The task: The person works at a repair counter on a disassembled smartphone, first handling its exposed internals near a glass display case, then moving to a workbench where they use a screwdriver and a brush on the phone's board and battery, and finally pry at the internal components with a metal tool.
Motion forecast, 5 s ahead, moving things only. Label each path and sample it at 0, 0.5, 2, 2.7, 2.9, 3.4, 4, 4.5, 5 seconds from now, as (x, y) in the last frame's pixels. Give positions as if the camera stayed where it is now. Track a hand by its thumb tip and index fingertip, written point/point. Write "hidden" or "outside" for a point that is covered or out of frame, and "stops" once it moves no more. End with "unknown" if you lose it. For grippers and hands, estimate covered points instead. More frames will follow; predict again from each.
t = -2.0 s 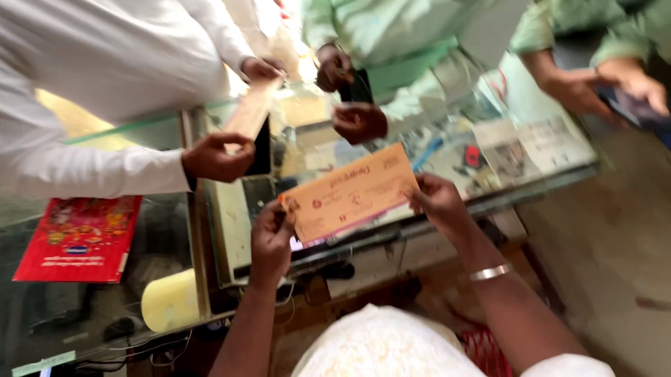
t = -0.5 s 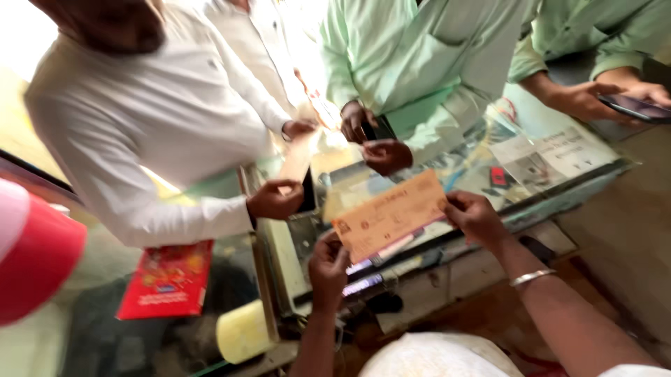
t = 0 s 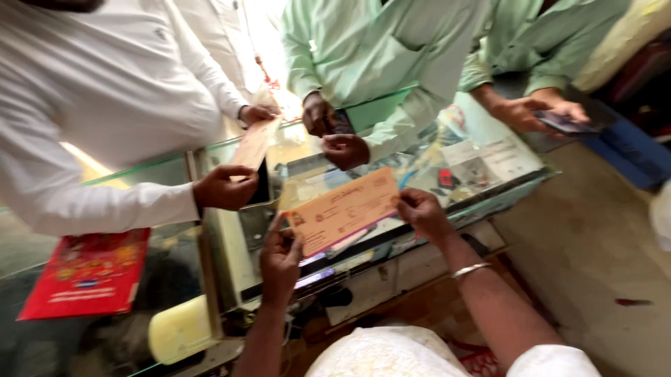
peach printed envelope: (344, 213) (345, 222) (351, 317) (319, 278) (327, 228) (330, 213) stops
silver phone battery: hidden hidden (360, 218) (360, 218) (360, 218) (360, 218) (360, 218) (365, 214) (373, 208)
left hand: (302, 234)/(284, 205) (304, 233)/(303, 224) (302, 321)/(305, 313) (294, 264)/(295, 266) (299, 228)/(312, 219) (314, 266)/(315, 255) (345, 256)/(317, 232) (355, 244)/(324, 214) (312, 251)/(306, 236)
right hand: (385, 194)/(382, 198) (387, 195)/(382, 199) (389, 192)/(403, 193) (385, 193)/(398, 193) (434, 158)/(414, 160) (391, 200)/(387, 168) (368, 243)/(359, 202) (377, 229)/(371, 201) (410, 237)/(395, 222)

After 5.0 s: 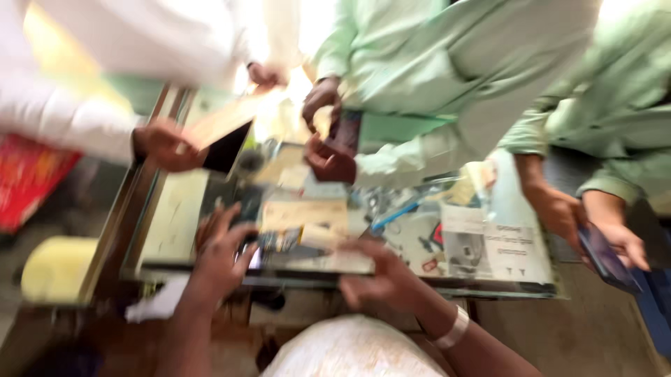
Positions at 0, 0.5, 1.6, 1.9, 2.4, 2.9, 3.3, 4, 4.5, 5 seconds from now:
disassembled smartphone with blue circuit board: (285, 246) (279, 246) (288, 242) (292, 241) (298, 241) stops
left hand: (254, 246)/(256, 228) (255, 254)/(255, 234) (273, 237)/(267, 215) (275, 234)/(272, 224) (272, 233)/(273, 225) (271, 236)/(271, 226) (280, 242)/(280, 232) (281, 245)/(283, 238) stops
right hand: (344, 292)/(340, 266) (380, 351)/(350, 309) (297, 243)/(296, 228) (304, 228)/(299, 222) (313, 221)/(311, 209) (313, 236)/(309, 226) (314, 230)/(311, 225) (313, 238)/(313, 233) stops

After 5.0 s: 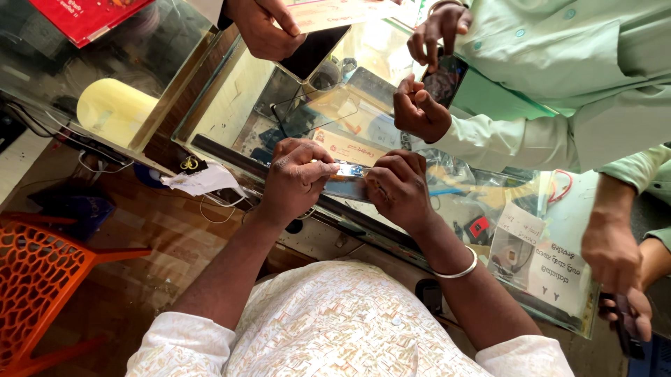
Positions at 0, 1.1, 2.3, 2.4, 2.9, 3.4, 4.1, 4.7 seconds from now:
silver phone battery: hidden hidden hidden (387, 186) (388, 194) (374, 193) (394, 191) (394, 191)
left hand: (330, 172)/(337, 167) (330, 172)/(336, 168) (338, 195)/(337, 163) (337, 203)/(339, 162) (337, 201)/(339, 165) (336, 194)/(336, 175) stops
right hand: (366, 178)/(370, 174) (364, 181)/(369, 175) (358, 186)/(374, 174) (367, 190)/(382, 176) (375, 212)/(393, 182) (351, 206)/(364, 195) (328, 274)/(342, 263) (334, 307)/(333, 299)

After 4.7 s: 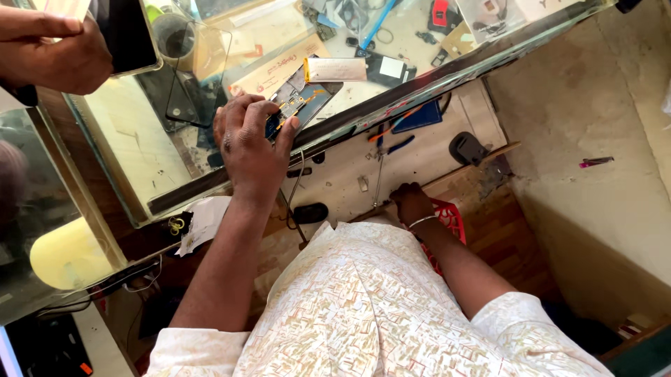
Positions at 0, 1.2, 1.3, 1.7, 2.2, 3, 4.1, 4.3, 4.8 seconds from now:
disassembled smartphone with blue circuit board: (295, 103) (294, 113) (295, 111) (296, 110) (292, 113) (294, 111) (292, 114) stops
orange toothbrush: (393, 126) (382, 140) (375, 117) (340, 136) (344, 137) (349, 133) (358, 121) (348, 132) (347, 133)
left hand: (295, 123)/(275, 111) (287, 142)/(268, 122) (288, 137)/(275, 121) (291, 133)/(276, 121) (292, 133)/(278, 122) (293, 134)/(279, 121) (282, 136)/(277, 121) stops
right hand: (391, 197)/(384, 193) (378, 148)/(365, 124) (370, 134)/(355, 102) (329, 136)/(304, 102) (326, 138)/(304, 102) (328, 139)/(306, 100) (330, 135)/(306, 102) (327, 140)/(305, 105) (326, 142)/(300, 104)

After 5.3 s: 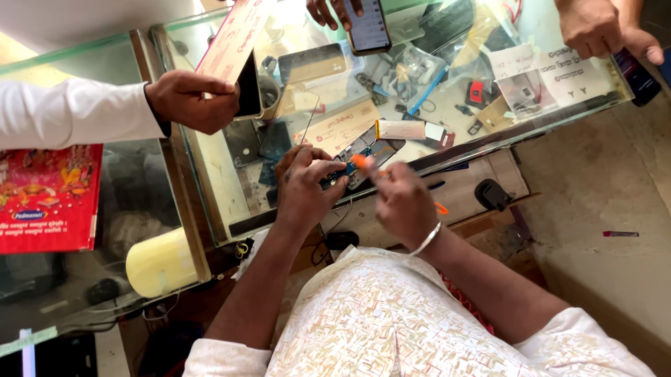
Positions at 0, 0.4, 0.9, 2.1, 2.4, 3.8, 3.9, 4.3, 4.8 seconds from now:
disassembled smartphone with blue circuit board: (355, 164) (356, 161) (356, 159) (358, 160) (357, 158) (348, 164) (352, 159) (341, 158) (332, 160)
orange toothbrush: (399, 185) (393, 196) (394, 194) (388, 192) (386, 193) (395, 177) (383, 186) (383, 176) (379, 170)
left hand: (344, 181)/(342, 167) (345, 181)/(341, 168) (346, 181)/(342, 167) (343, 183)/(339, 167) (338, 181)/(334, 166) (336, 183)/(331, 168) (336, 182)/(330, 164) (319, 183)/(313, 166) (319, 174)/(317, 157)
right hand: (382, 188)/(365, 156) (381, 196)/(366, 163) (382, 192)/(365, 160) (378, 191)/(363, 157) (373, 190)/(360, 162) (367, 182)/(359, 159) (361, 186)/(350, 161) (364, 185)/(349, 161) (352, 187)/(348, 166)

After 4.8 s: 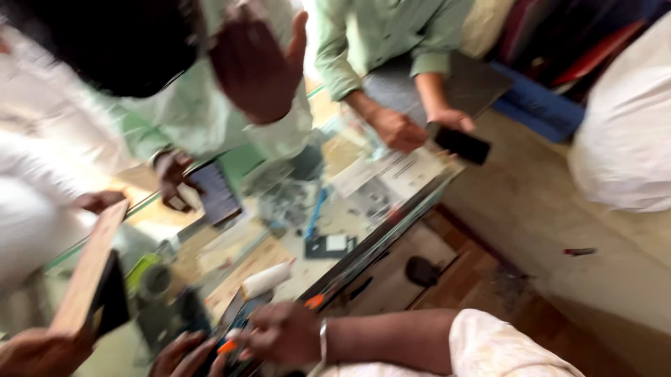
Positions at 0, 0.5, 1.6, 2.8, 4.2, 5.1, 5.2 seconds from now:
orange toothbrush: (273, 324) (285, 316) (265, 306) (273, 290) (273, 311) (329, 321) (353, 330)
left hand: (229, 342)/(217, 328) (222, 368)/(215, 345) (237, 337)/(221, 323) (241, 351)/(224, 334) (233, 364)/(221, 343) (241, 367)/(224, 346) (242, 367)/(225, 346)
right hand: (248, 355)/(234, 337) (262, 340)/(249, 334) (254, 334)/(236, 331) (256, 328)/(241, 325) (260, 330)/(242, 325) (313, 346)/(298, 349) (339, 353)/(324, 348)

